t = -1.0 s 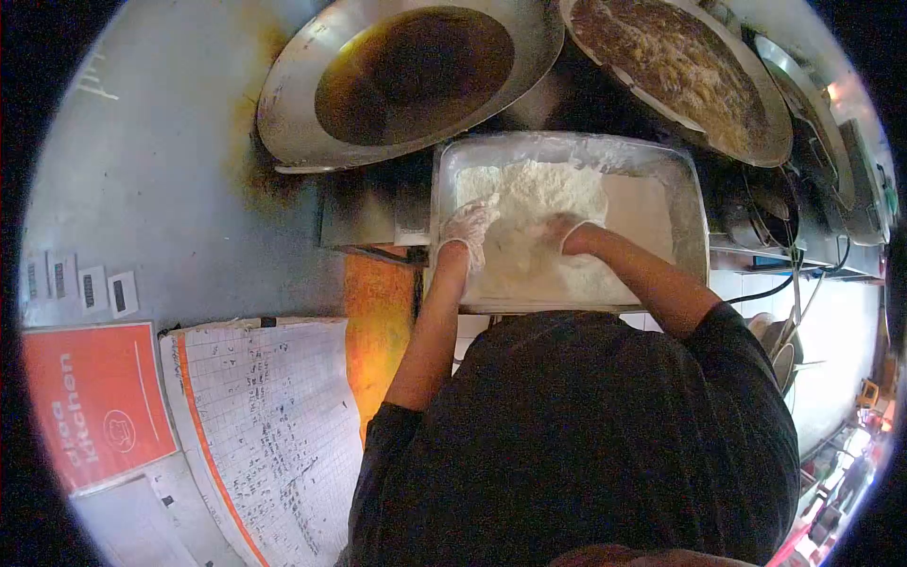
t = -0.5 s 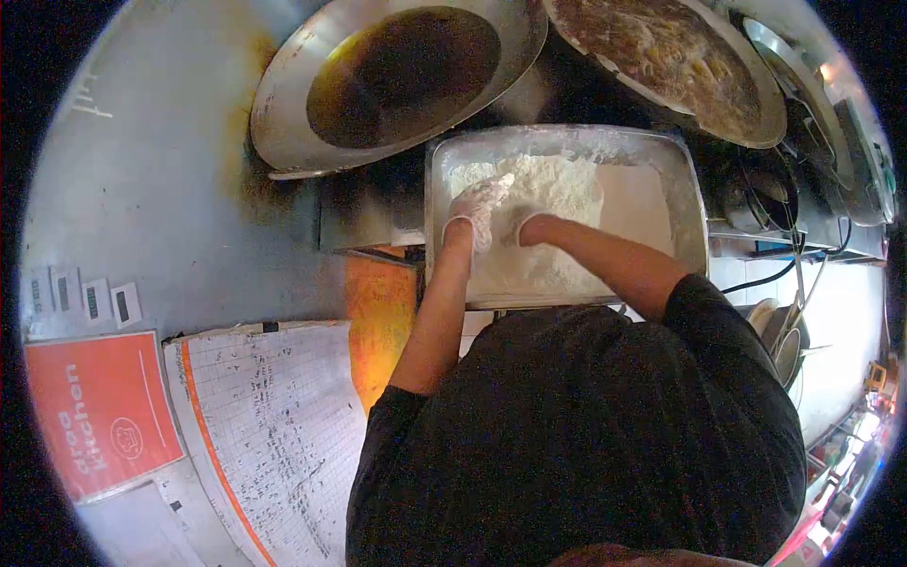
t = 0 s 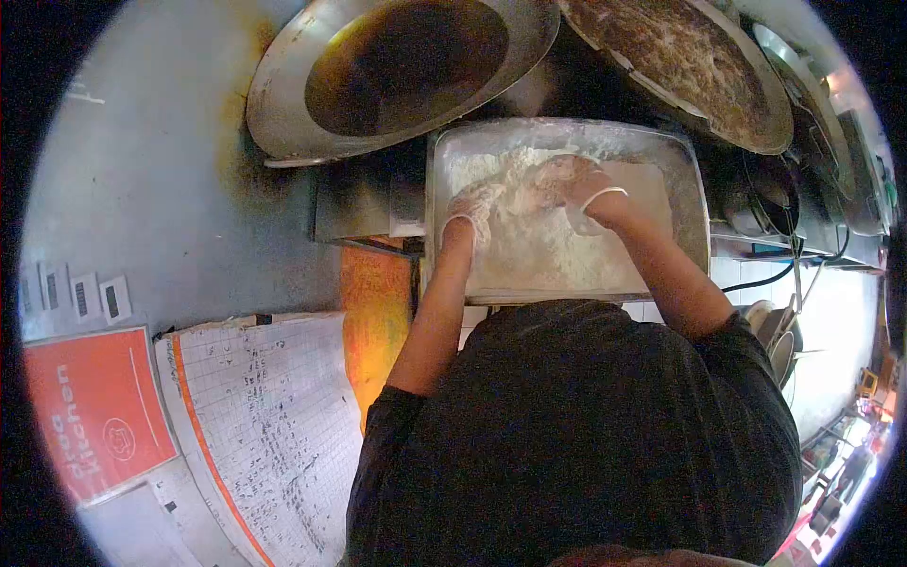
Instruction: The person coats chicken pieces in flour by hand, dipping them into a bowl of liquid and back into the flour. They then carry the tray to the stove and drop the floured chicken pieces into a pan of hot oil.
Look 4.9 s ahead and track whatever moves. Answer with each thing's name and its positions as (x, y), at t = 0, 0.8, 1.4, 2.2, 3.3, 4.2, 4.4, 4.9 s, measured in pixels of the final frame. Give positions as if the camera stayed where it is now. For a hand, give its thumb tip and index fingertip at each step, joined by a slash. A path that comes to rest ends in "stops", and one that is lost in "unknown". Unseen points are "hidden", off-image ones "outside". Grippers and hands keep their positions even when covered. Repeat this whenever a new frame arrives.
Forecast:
flour-coated chicken piece: (533, 193) (560, 190) (612, 225) (680, 171) outside hidden hidden hidden
left hand: (500, 189)/(499, 193) (528, 205)/(529, 199) (513, 181)/(523, 179) (499, 181)/(508, 176) (512, 206)/(518, 194) (498, 243)/(498, 240) (506, 270)/(502, 270) (552, 233)/(554, 236)
right hand: (545, 195)/(548, 181) (563, 209)/(557, 181) (626, 239)/(627, 226) (680, 181)/(678, 172) outside (653, 161)/(632, 139) (605, 270)/(599, 258) (552, 246)/(550, 234)

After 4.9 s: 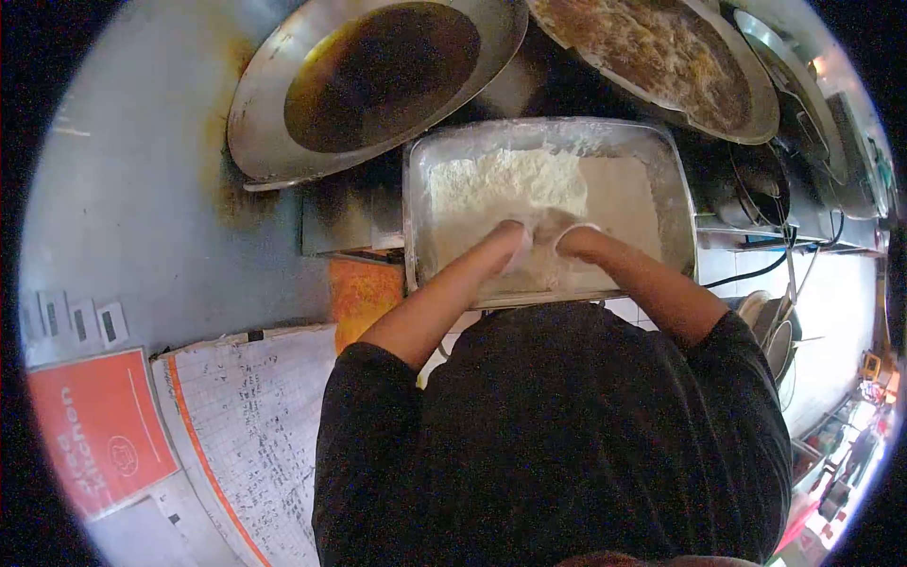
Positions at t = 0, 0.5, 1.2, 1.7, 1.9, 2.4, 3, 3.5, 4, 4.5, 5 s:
left hand: (535, 236)/(537, 239) (494, 187)/(498, 198) (511, 194)/(541, 209) (460, 193)/(514, 194) (438, 214)/(490, 217) (117, 293)/(94, 302) (92, 334)/(65, 343) (530, 239)/(517, 208) (526, 234)/(527, 227) (546, 212)/(551, 190) (533, 211)/(521, 209)
right hand: (532, 251)/(530, 239) (596, 194)/(598, 173) (562, 188)/(557, 178) (536, 225)/(528, 202) (572, 200)/(565, 179) (584, 228)/(591, 189) (595, 219)/(598, 191) (551, 243)/(544, 216) (570, 290)/(555, 278) (574, 235)/(551, 229) (650, 198)/(589, 209)

